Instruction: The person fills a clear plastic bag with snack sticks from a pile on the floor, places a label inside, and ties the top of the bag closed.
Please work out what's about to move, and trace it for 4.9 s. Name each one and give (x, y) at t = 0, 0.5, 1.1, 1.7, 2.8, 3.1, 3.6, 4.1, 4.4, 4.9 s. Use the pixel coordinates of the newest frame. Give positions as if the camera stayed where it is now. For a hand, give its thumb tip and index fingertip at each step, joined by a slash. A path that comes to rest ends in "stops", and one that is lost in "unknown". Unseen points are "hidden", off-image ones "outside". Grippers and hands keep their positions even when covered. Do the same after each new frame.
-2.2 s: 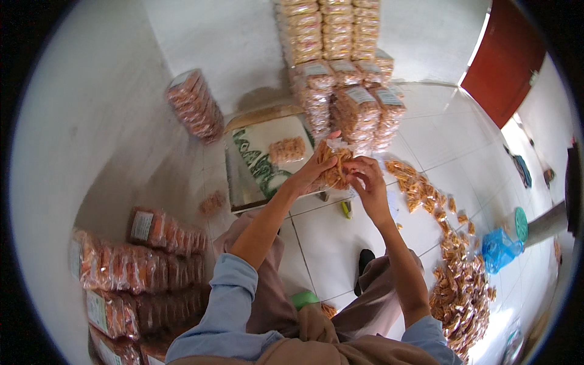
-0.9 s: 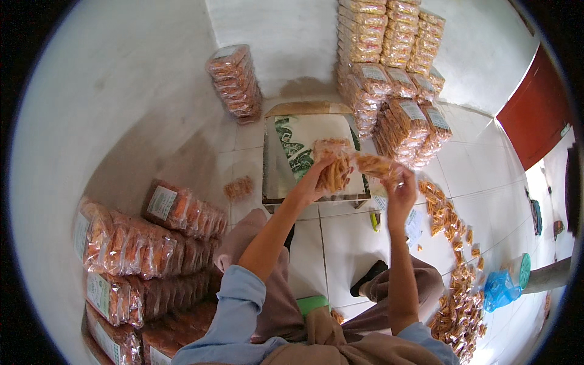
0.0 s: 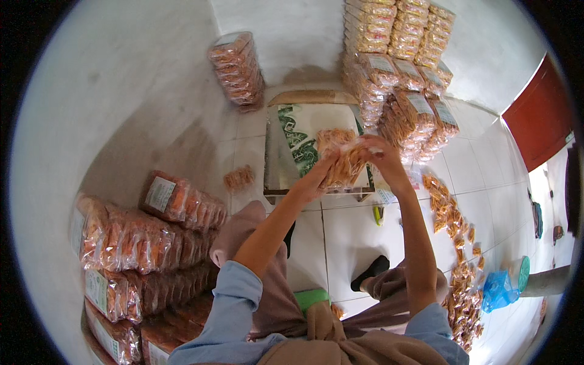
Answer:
large clear plastic bag with snack packets: (335, 141) (335, 141) (335, 141) (335, 141) (337, 151) stops
bunch of small snack stick packets: (344, 168) (331, 165) (346, 177) (352, 187) (343, 219) (347, 202) (348, 202) (350, 205) (339, 195) (329, 170)
left hand: (336, 149)/(349, 156) (325, 145)/(341, 149) (334, 156)/(343, 153) (344, 171)/(349, 166) (333, 196)/(339, 184) (334, 193)/(339, 181) (327, 188)/(326, 170) (323, 188)/(318, 172) (327, 189)/(323, 175) (317, 160)/(312, 154)
right hand: (364, 150)/(364, 143) (338, 188)/(345, 161) (334, 195)/(358, 165) (338, 201)/(362, 175) (333, 226)/(353, 213) (334, 209)/(352, 198) (338, 207)/(360, 204) (340, 209)/(360, 208) (329, 200)/(351, 196) (321, 183)/(339, 168)

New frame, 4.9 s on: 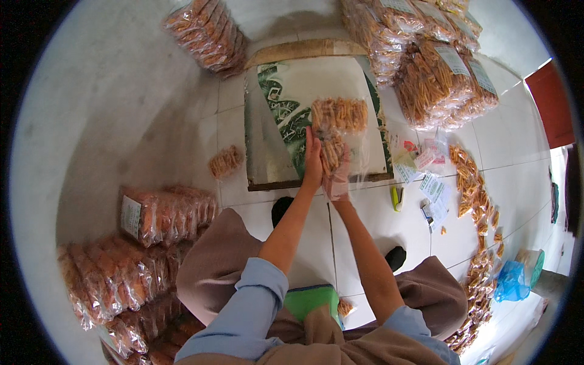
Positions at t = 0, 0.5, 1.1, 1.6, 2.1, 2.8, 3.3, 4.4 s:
large clear plastic bag with snack packets: (340, 124) (339, 119) (337, 116) (334, 112) stops
bunch of small snack stick packets: (332, 152) (329, 141) (330, 138) (341, 143) stops
bunch of small snack stick packets: hidden hidden hidden hidden hidden hidden (448, 278) (451, 263)
left hand: (315, 138)/(309, 126) (326, 142)/(312, 126) (340, 147)/(310, 129) (399, 200)/(379, 178) (498, 282)/(502, 274) (447, 267)/(447, 264) (461, 272)/(459, 267) (456, 267)/(458, 254)
right hand: (323, 167)/(346, 145) (331, 161)/(346, 137) (338, 161)/(344, 139) (404, 227)/(410, 218) (506, 318)/(511, 312) (445, 286)/(456, 281) (453, 292)/(460, 286) (453, 281)/(461, 284)

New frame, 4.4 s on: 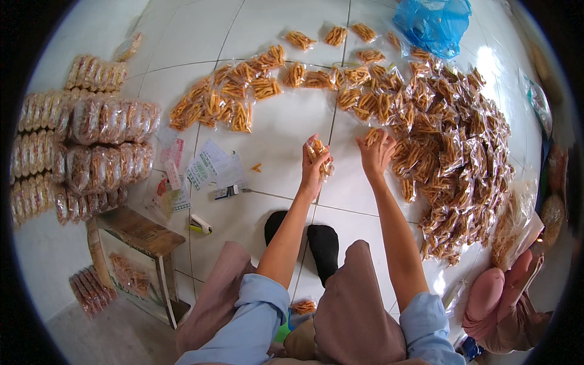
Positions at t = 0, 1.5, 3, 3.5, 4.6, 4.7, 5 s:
large clear plastic bag with snack packets: (127, 272) (127, 272) (132, 264) (131, 263) (134, 257) stops
bunch of small snack stick packets: (319, 156) (135, 313) (193, 279) (164, 276) (156, 263) (157, 264) (152, 258)
left hand: (328, 152)/(316, 135) (117, 315)/(117, 293) (162, 282)/(143, 280) (150, 277)/(143, 270) (137, 267)/(130, 260) stops
right hand: (367, 143)/(380, 130) (155, 324)/(122, 312) (197, 286)/(191, 268) (167, 283)/(161, 269) (162, 273)/(158, 256) (163, 274)/(158, 257) (159, 267)/(152, 250)

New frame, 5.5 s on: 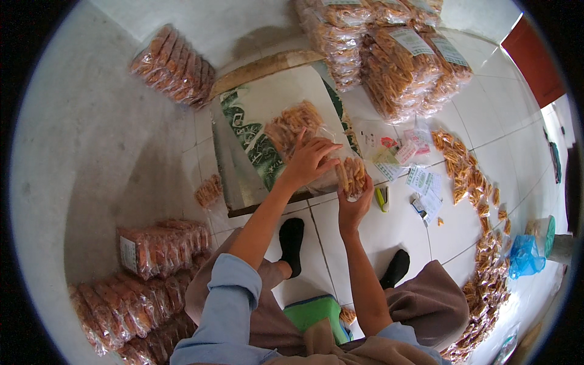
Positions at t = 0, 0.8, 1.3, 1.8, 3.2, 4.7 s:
bunch of small snack stick packets: (351, 177) (347, 181) (342, 175) (350, 162) (349, 152) (330, 166)
left hand: (338, 162)/(340, 145) (345, 154)/(347, 153) (352, 154)/(355, 152) (327, 144)/(331, 131) (313, 136)/(314, 123) (302, 162)/(284, 149)
right hand: (341, 186)/(365, 172) (338, 192)/(362, 177) (332, 181)/(351, 163) (345, 177)/(366, 164) (347, 169)/(366, 156) (324, 180)/(344, 154)

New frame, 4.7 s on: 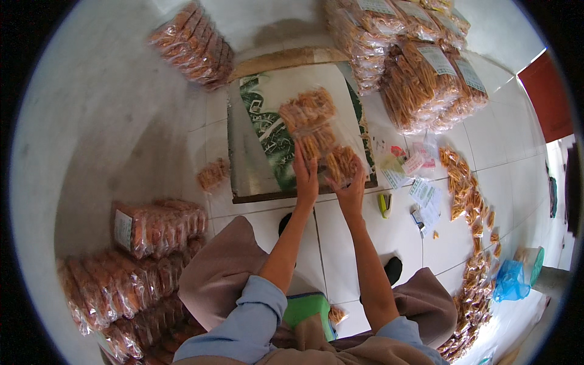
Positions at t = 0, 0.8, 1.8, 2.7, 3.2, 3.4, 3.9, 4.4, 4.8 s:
large clear plastic bag with snack packets: (311, 120) (312, 117) (299, 121) (312, 116) stops
bunch of small snack stick packets: (340, 165) (343, 177) (272, 164) (266, 172) (266, 172) (266, 172) (266, 172) (272, 168) (279, 167)
left hand: (314, 158)/(297, 142) (326, 183)/(302, 158) (262, 166)/(252, 156) (308, 156)/(292, 142) (310, 158)/(297, 144) (307, 156)/(293, 142) (305, 157)/(289, 142) (256, 190)/(242, 184) (261, 186)/(249, 179)
right hand: (332, 178)/(356, 156) (339, 184)/(357, 166) (286, 173)/(294, 155) (333, 153)/(339, 138) (315, 155)/(324, 132) (318, 156)/(326, 131) (318, 157)/(323, 127) (288, 188)/(284, 176) (285, 166)/(291, 147)

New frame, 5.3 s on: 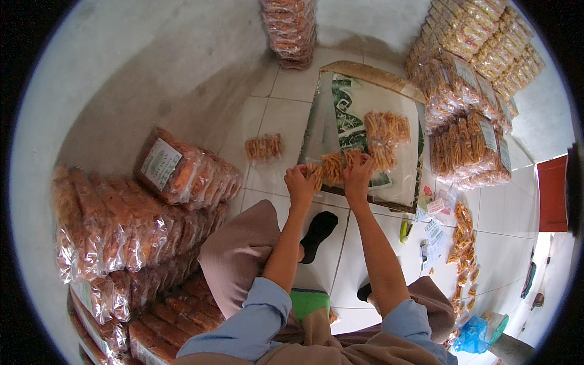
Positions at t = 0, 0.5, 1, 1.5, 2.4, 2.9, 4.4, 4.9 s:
bunch of small snack stick packets: (332, 168) (338, 162) (341, 165) (371, 179) (410, 218) (408, 224) (397, 176) (396, 173)
left hand: (314, 175)/(303, 166) (328, 161)/(317, 159) (338, 160)/(330, 168) (367, 163)/(369, 168) (420, 198)/(416, 195) (405, 200)/(402, 194) (405, 194)/(414, 185) (413, 174)/(416, 161)
right hand: (351, 169)/(355, 152) (346, 165)/(354, 154) (343, 161)/(350, 154) (370, 201)/(387, 173) (395, 229)/(429, 219) (399, 227)/(420, 220) (396, 182)/(409, 184) (385, 180)/(406, 172)

